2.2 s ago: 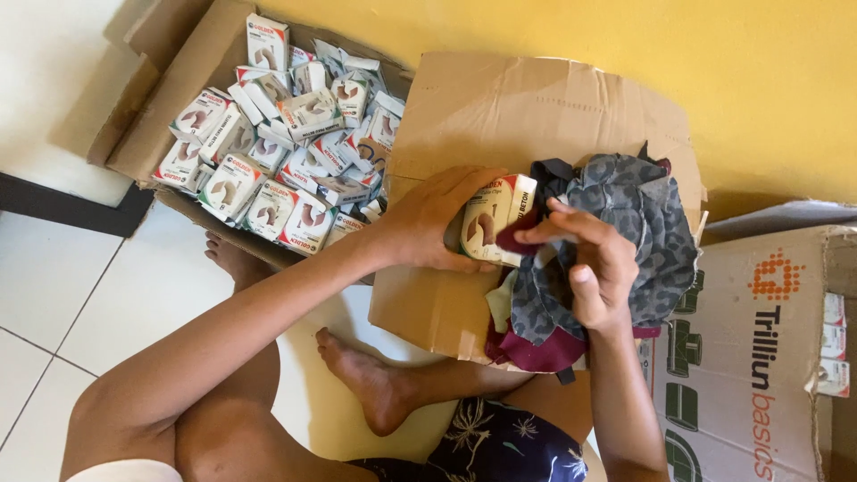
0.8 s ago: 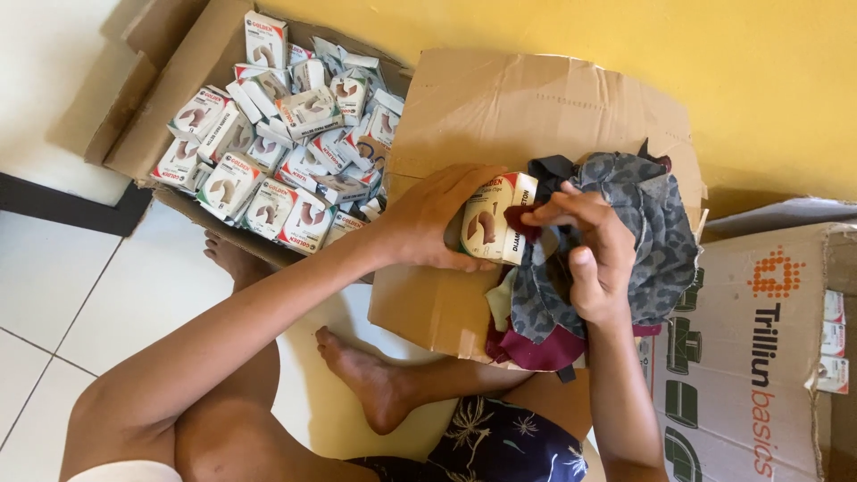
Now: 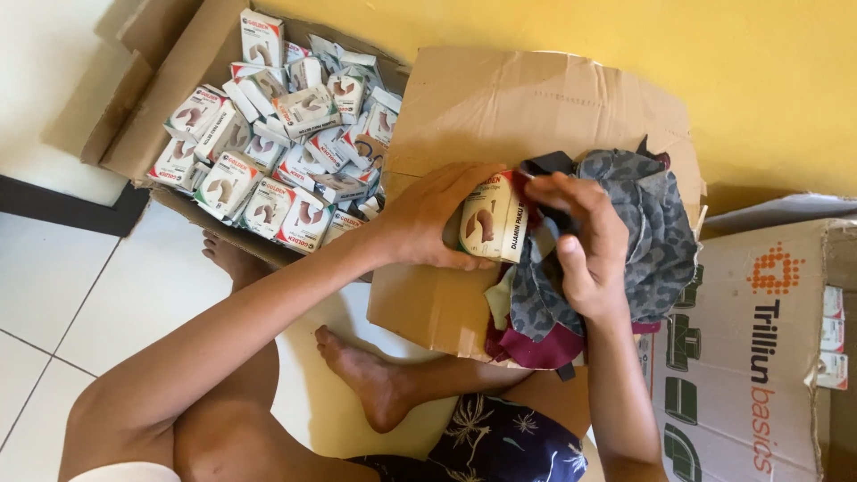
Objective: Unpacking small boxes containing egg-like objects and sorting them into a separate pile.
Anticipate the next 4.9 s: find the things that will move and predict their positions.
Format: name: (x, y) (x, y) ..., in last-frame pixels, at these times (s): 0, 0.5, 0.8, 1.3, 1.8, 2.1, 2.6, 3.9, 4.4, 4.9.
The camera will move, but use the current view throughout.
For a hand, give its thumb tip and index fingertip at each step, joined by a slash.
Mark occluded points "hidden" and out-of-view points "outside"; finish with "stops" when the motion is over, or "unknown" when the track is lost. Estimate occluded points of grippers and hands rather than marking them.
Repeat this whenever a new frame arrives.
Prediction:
maroon wiping cloth: (528, 191) (521, 229) (525, 239) (518, 225) (529, 234) (530, 213) (525, 180) (516, 226) (519, 240) (516, 188)
right hand: (565, 235)/(561, 182) (578, 238)/(567, 185) (584, 245)/(564, 190) (599, 248)/(569, 193) (613, 251)/(567, 197) (560, 237)/(559, 194) (535, 206)/(530, 176) (536, 238)/(534, 209) (538, 250)/(533, 218) (533, 237)/(527, 200)

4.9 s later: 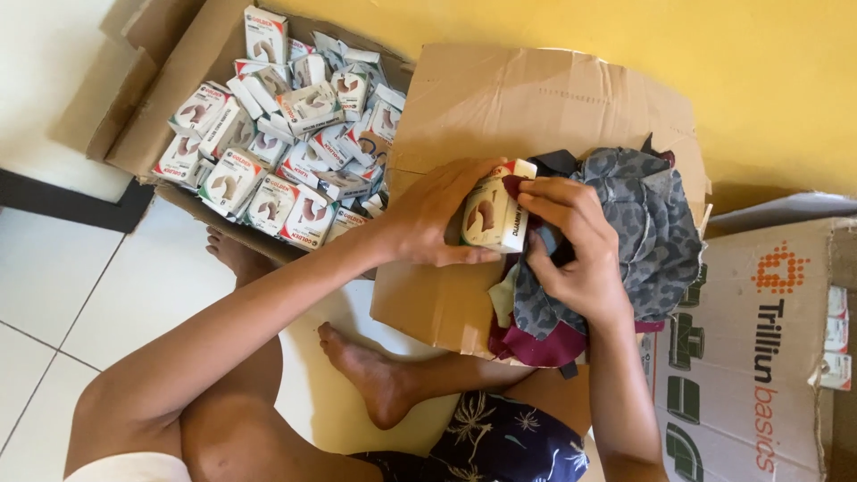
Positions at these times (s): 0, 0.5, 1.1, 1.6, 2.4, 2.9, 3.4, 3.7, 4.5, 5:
small white Golden product box: (497, 209) (512, 231) (472, 224) (475, 226) (482, 225) (482, 226) (482, 182) (481, 185) (474, 176) (478, 176)
maroon wiping cloth: (517, 187) (530, 195) (504, 191) (490, 183) (495, 225) (497, 224) (509, 226) stops
left hand: (491, 259)/(498, 160) (513, 294)/(522, 176) (481, 281)/(476, 163) (489, 274)/(475, 166) (488, 282)/(475, 169) (486, 281)/(474, 165) (480, 230)/(451, 120) (481, 217)/(457, 114) (464, 203)/(463, 154) (462, 200)/(470, 153)
right hand: (534, 236)/(528, 200) (543, 211)/(542, 196) (514, 217)/(514, 198) (487, 248)/(486, 206) (501, 267)/(497, 220) (512, 233)/(510, 202) (509, 176)/(511, 154) (516, 168)/(513, 128) (514, 158)/(534, 159) (514, 187)/(512, 172)

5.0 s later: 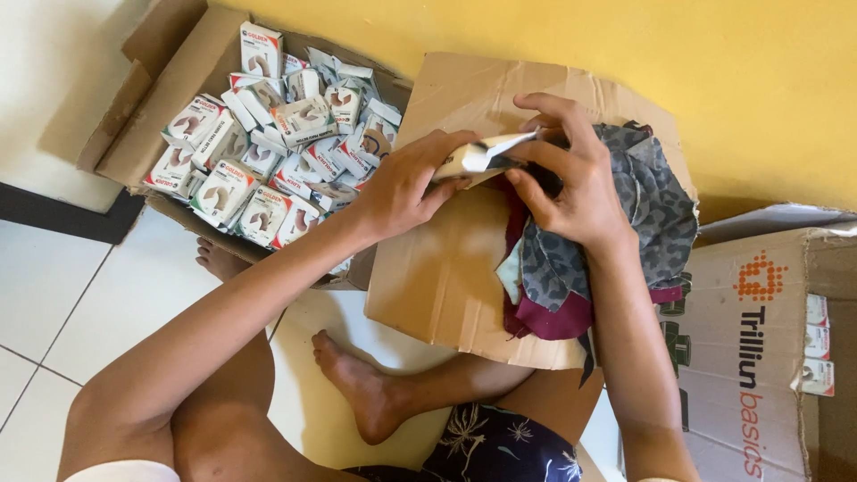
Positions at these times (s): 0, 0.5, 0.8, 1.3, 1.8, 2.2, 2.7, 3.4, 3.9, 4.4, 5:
small white Golden product box: (479, 159) (482, 155) (484, 151) (470, 134) (468, 132) (469, 118) stops
maroon wiping cloth: (516, 214) (516, 214) (516, 214) (516, 214) (516, 214) (515, 199) (514, 181) (519, 185) (491, 208) (488, 187) (491, 203)
clear plastic bag of small white pieces: hidden hidden (518, 133) (570, 102) (560, 152) (489, 190) (469, 215) (473, 221) (471, 231) (475, 215) (477, 214)
left hand: (463, 184)/(472, 137) (467, 179)/(471, 132) (471, 186)/(475, 128) (462, 149)/(451, 116) (466, 138)/(436, 125) (497, 196)/(486, 155) (470, 204)/(455, 195) (487, 274)/(474, 179) (481, 258)/(480, 192) (481, 234)/(469, 171) (481, 240)/(466, 172)
right hand: (514, 170)/(513, 154) (517, 163)/(519, 157) (552, 130)/(548, 132) (652, 92)/(651, 94) (608, 88)/(603, 97) (521, 121)/(519, 115) (518, 182)/(522, 170) (528, 193)/(522, 181) (507, 232)/(485, 216) (509, 211)/(490, 183) (515, 231)/(490, 209)

